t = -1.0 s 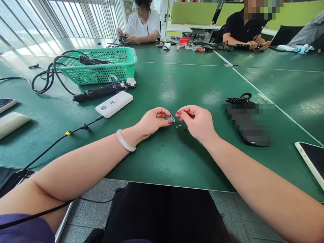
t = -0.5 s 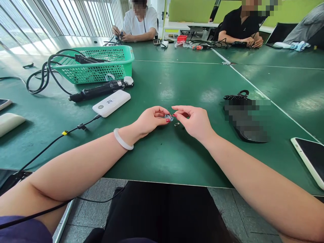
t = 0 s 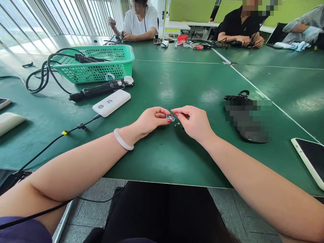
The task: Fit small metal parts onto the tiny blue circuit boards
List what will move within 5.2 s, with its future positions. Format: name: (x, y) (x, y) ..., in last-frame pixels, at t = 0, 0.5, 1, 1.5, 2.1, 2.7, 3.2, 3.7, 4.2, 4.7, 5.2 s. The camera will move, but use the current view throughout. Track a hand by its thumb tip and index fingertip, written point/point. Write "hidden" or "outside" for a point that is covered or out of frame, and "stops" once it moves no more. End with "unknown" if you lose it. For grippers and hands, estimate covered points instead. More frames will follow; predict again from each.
left hand: (172, 121)/(170, 116) (173, 121)/(170, 115) (172, 120)/(169, 114) (170, 117)/(168, 114) (166, 115)/(165, 113) (174, 122)/(167, 118) (174, 123)/(167, 119) (174, 120)/(166, 118) (172, 119)/(166, 117) stops
right hand: (178, 114)/(171, 113) (178, 114)/(173, 114) (175, 117)/(169, 116) (174, 115)/(167, 114) (181, 123)/(180, 121) (180, 119)/(179, 118) (179, 117)/(174, 117) (176, 120)/(172, 119) (177, 117)/(173, 117) (178, 116)/(169, 112) (175, 117)/(170, 107)

